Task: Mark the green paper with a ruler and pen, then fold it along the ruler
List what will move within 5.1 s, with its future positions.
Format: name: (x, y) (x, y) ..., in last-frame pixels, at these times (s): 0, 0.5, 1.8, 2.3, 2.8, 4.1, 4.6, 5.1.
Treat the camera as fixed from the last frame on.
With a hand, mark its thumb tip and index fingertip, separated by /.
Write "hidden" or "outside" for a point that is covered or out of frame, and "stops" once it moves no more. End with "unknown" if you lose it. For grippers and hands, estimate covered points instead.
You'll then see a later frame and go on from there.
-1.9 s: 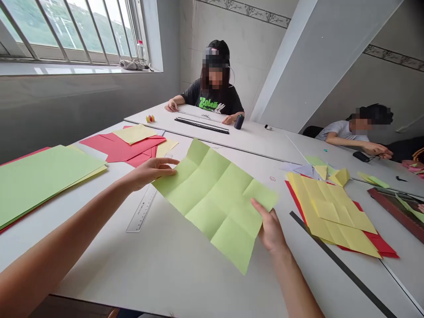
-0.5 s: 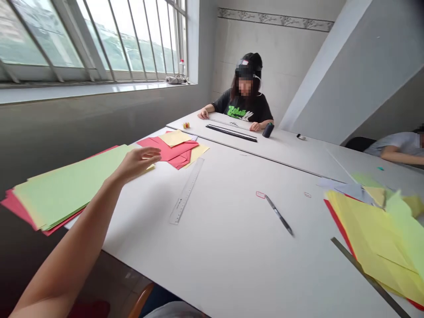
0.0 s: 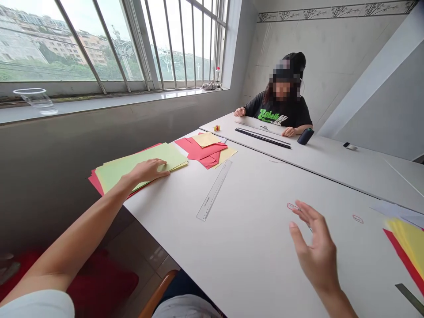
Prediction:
flat green paper sheet: (136, 166) (133, 165) (162, 173) (258, 242) (255, 257) (264, 263) (264, 263) (267, 261)
clear plastic ruler: (216, 188) (216, 188) (216, 188) (216, 188) (216, 188) (254, 192) (258, 214) (267, 223)
black and silver pen: (318, 231) (318, 231) (318, 231) (318, 231) (318, 231) (338, 236) (287, 236) (299, 237)
left hand: (170, 172)/(167, 165) (159, 167)/(164, 161) (184, 167)/(187, 167) (251, 267)/(258, 253) (239, 221)/(246, 208) (258, 196)/(248, 195) (263, 219)/(260, 223) (243, 264)/(258, 250)
right hand: (297, 221)/(304, 203) (270, 236)/(268, 221) (269, 226)/(264, 216) (290, 226)/(285, 219) (318, 230)/(319, 226) (320, 228)/(311, 222) (273, 242)/(269, 220) (291, 244)/(280, 227)

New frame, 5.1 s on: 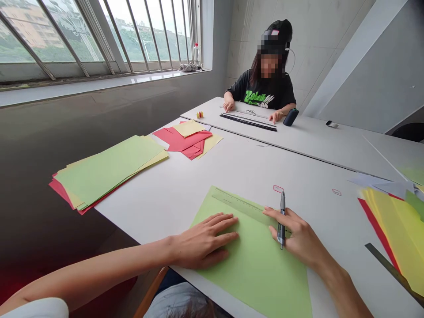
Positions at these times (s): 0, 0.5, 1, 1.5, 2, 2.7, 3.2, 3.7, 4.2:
flat green paper sheet: (250, 251) (255, 259) (256, 258) (255, 252) stops
clear plastic ruler: (252, 210) (262, 216) (265, 222) (262, 218) stops
black and silver pen: (282, 220) (274, 230) (275, 238) (272, 234) (272, 232) (271, 233) stops
left hand: (228, 256)/(242, 239) (250, 267)/(259, 245) (250, 269)/(257, 247) (250, 271)/(261, 242) (249, 268)/(261, 240) (251, 268)/(262, 238) (250, 267)/(262, 237) (252, 273)/(262, 237) (252, 273)/(262, 235)
right hand: (274, 227)/(264, 213) (267, 233)/(256, 220) (267, 239)/(259, 226) (266, 238)/(258, 224) (265, 236)/(257, 221) (265, 236)/(257, 220) stops

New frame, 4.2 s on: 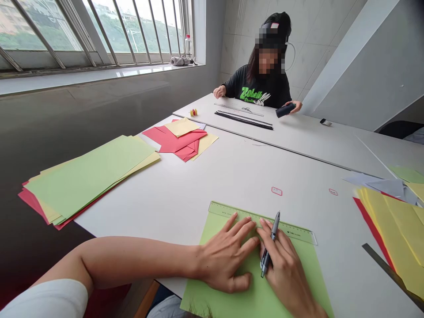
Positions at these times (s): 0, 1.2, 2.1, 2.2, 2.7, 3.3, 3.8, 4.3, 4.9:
flat green paper sheet: (256, 266) (256, 266) (256, 266) (256, 266) (256, 266) (256, 266) (257, 255) (260, 241) (259, 241)
clear plastic ruler: (262, 223) (258, 219) (261, 223) (261, 223) (262, 222) (259, 220) (261, 212) (262, 203) (261, 204)
black and silver pen: (270, 244) (267, 243) (269, 245) (269, 245) (269, 244) (268, 242) (270, 231) (270, 220) (271, 220)
left hand: (253, 286)/(263, 243) (250, 274)/(263, 239) (255, 282)/(262, 243) (256, 282)/(262, 243) (254, 281)/(264, 243) (250, 277)/(265, 242) (254, 264)/(264, 233) (257, 250)/(263, 223) (254, 239)/(251, 207)
right hand: (265, 246)/(255, 228) (269, 248)/(255, 225) (265, 247)/(255, 228) (265, 248)/(255, 228) (268, 249)/(255, 228) (267, 247)/(254, 226) (268, 236)/(256, 216) (268, 224)/(258, 206) (268, 224)/(257, 209)

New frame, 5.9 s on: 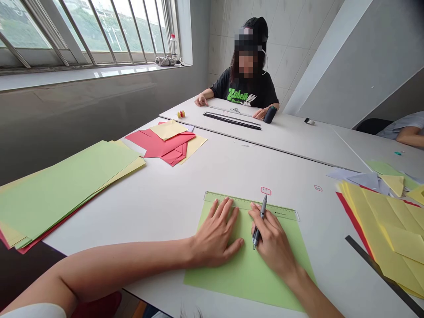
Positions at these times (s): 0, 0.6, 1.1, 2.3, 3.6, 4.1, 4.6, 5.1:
black and silver pen: (260, 222) (259, 221) (259, 221) (259, 221) (230, 173) (235, 174) stops
left hand: (243, 243)/(240, 210) (243, 240)/(240, 208) (244, 242)/(240, 209) (244, 242)/(242, 209) (248, 240)/(235, 219) (248, 240)/(237, 216) stops
right hand: (259, 226)/(247, 212) (260, 226)/(247, 211) (260, 227)/(247, 212) (260, 228)/(247, 212) (218, 177)/(223, 176) (222, 181)/(224, 181) (224, 177)/(225, 177) (224, 181)/(225, 182)

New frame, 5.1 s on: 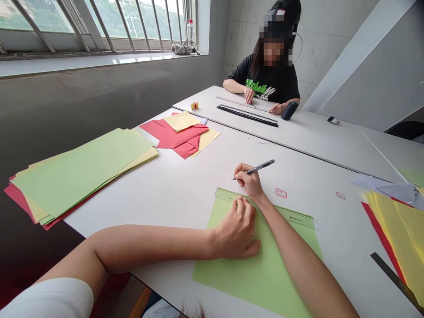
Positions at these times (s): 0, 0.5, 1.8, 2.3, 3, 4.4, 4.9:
black and silver pen: (253, 170) (250, 172) (275, 256) stops
right hand: (238, 177)/(239, 179) (238, 181)/(245, 184) (273, 236)/(268, 217) stops

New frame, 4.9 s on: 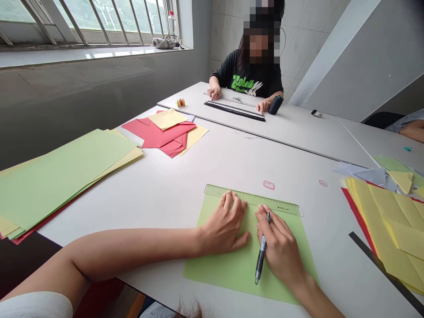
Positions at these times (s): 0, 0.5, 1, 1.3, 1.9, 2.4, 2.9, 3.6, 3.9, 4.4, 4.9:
black and silver pen: (263, 246) (266, 240) (248, 172) (242, 169) (245, 167) (247, 170) (246, 168) (249, 171) (246, 172) (250, 172) (244, 170)
right hand: (262, 228)/(255, 211) (262, 221)/(256, 212) (230, 173)/(231, 173) (228, 177)/(232, 179) (230, 175)/(236, 177) (231, 175)/(233, 176) (231, 175)/(235, 178) (233, 174)/(234, 174) (230, 176)/(231, 176) (234, 175)/(236, 175) (233, 181)/(241, 183)

